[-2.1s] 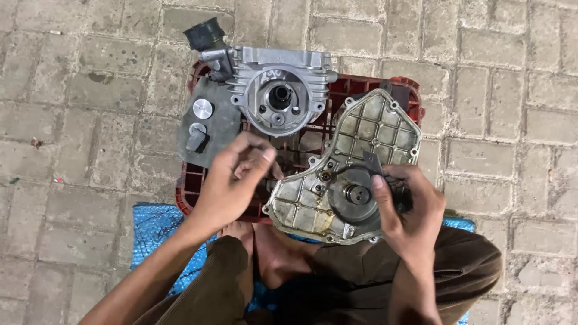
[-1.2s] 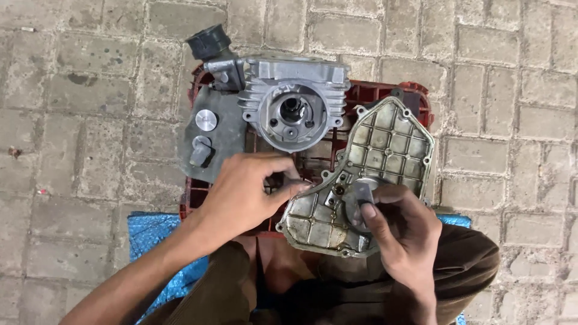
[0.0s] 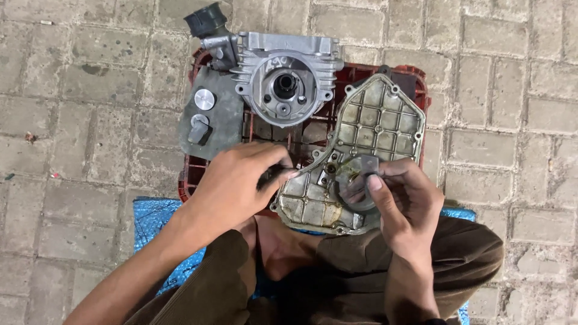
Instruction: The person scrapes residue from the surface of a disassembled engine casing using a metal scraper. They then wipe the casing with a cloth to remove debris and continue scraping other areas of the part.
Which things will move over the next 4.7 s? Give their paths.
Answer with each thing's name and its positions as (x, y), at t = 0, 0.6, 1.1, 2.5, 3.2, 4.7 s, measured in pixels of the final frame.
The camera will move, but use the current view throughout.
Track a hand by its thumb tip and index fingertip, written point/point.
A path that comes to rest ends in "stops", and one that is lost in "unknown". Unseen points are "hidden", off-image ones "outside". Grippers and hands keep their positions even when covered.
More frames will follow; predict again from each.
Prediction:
flat metal scraper blade: (363, 178) (355, 180) (358, 179) (345, 187) (344, 190) (415, 169)
left hand: (287, 177)/(288, 169) (270, 174)/(292, 155) (271, 174)/(271, 170) (270, 176)/(266, 180) (271, 189)/(267, 183) (288, 175)/(293, 157)
right hand: (367, 176)/(365, 174) (372, 181)/(369, 179) (369, 183)/(367, 180) (347, 192)/(354, 183) (347, 194)/(352, 183) (406, 176)/(427, 157)

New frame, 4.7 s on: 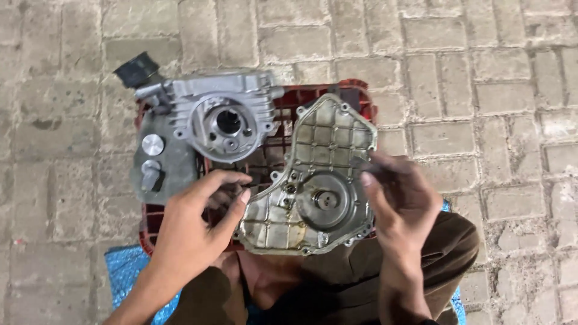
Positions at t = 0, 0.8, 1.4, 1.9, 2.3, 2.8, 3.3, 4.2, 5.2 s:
flat metal scraper blade: (368, 172) (395, 168) (373, 164) (366, 161) (362, 161) (360, 161) stops
left hand: (245, 202)/(248, 183) (249, 200)/(244, 193) (249, 194)/(241, 184) (226, 217)/(229, 218) (225, 230)/(230, 217) (227, 221)/(226, 214) (208, 196)/(197, 195) (239, 228)/(246, 229) (224, 205)/(221, 198)
right hand: (362, 180)/(378, 159) (408, 169)/(414, 160) (373, 164)/(387, 163) (369, 159)/(382, 159) (365, 161)/(380, 163) (362, 162)/(377, 162) (356, 160)/(368, 160) (352, 160)/(366, 161) (349, 162)/(364, 162)

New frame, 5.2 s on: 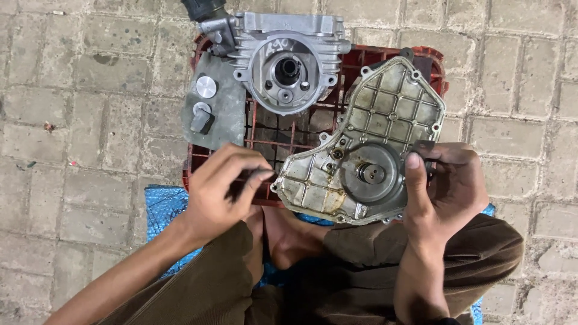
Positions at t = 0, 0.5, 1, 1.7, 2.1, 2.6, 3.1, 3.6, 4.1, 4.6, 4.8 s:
flat metal scraper blade: (422, 153) (426, 156) (429, 160) (435, 194) (474, 196) (476, 129) (466, 202) (411, 211) (417, 215) (398, 208) (390, 211)
ribbed metal engine casing cover: (369, 149) (369, 149) (369, 149) (369, 149) (369, 149) (378, 150) stops
left hand: (267, 173)/(266, 165) (258, 172)/(263, 163) (272, 191)/(276, 177) (276, 174)/(278, 161) (307, 158)/(305, 127) (335, 182)/(331, 168) (323, 176)/(317, 140) (365, 241)/(364, 197) (355, 233)/(362, 177) (357, 218)/(373, 166) (353, 224)/(379, 196)
right hand: (412, 155)/(430, 159) (413, 159)/(432, 161) (422, 159)/(446, 164) (427, 218)/(450, 213) (474, 209)/(484, 209) (477, 143)/(481, 144) (475, 199)/(478, 188) (412, 221)/(419, 203) (414, 224)/(420, 198) (406, 213)/(418, 202) (404, 212)/(417, 203)

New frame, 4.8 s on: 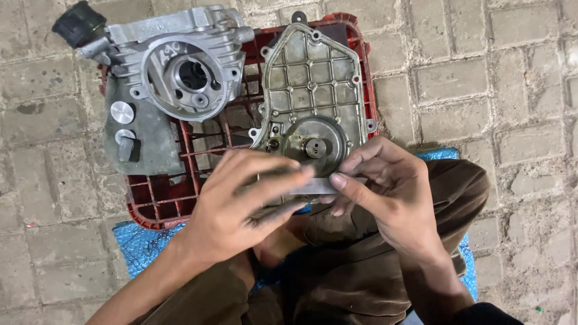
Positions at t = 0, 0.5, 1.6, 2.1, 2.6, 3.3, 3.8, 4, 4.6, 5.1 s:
flat metal scraper blade: (325, 185) (312, 164) (335, 163) (337, 162) (347, 179) (346, 180) (342, 181) stops
left hand: (299, 207)/(305, 175) (291, 200)/(287, 180) (289, 199)/(293, 177) (291, 200)/(293, 173) (319, 213)/(310, 153) (307, 208)/(318, 174) stops
right hand: (338, 181)/(348, 170) (322, 173)/(327, 167) (345, 169)/(351, 151) (345, 168)/(348, 149) (345, 185)/(349, 174) (350, 185)/(353, 175) (350, 185)/(350, 173) (346, 183)/(345, 174) (350, 180)/(350, 172) (351, 180)/(350, 170)

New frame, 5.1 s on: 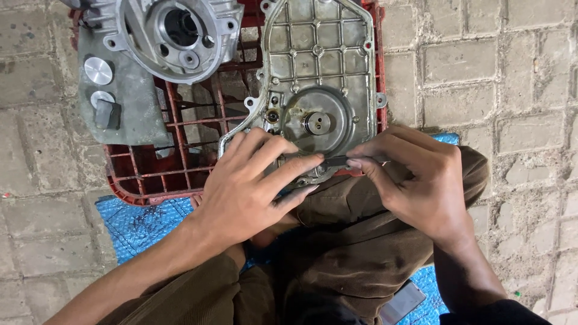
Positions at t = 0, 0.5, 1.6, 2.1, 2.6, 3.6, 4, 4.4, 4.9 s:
right hand: (355, 163)/(355, 152) (351, 161)/(352, 154) (345, 162)/(342, 157) (346, 160)/(343, 158) (347, 158)/(343, 150) (343, 160)/(342, 151) (337, 160)/(335, 151) (345, 163)/(337, 155) (338, 166)/(339, 160)

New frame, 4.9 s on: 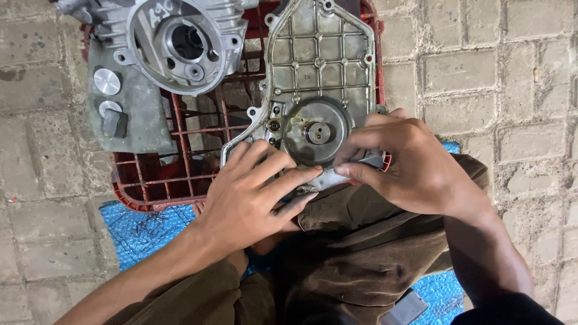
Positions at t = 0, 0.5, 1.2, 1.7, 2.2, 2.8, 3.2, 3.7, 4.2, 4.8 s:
flat metal scraper blade: (341, 172) (364, 204) (315, 216) (320, 214) (326, 210) (331, 208) (336, 205) (326, 208) (330, 206) (336, 202)
left hand: (308, 196)/(315, 169) (268, 215)/(271, 202) (305, 224)/(322, 132) (310, 225)/(338, 130) (313, 210)/(337, 123) (318, 209)/(346, 124) (320, 202)/(344, 127) (311, 208)/(345, 130) (314, 204)/(343, 130) (320, 206)/(342, 132)
right hand: (341, 175)/(342, 169) (372, 194)/(375, 192) (320, 213)/(315, 211) (323, 212)/(315, 211) (329, 208)/(321, 207) (333, 206)/(326, 207) (339, 204)/(335, 205) (329, 205)/(324, 208) (332, 205)/(328, 207) (340, 203)/(337, 204)

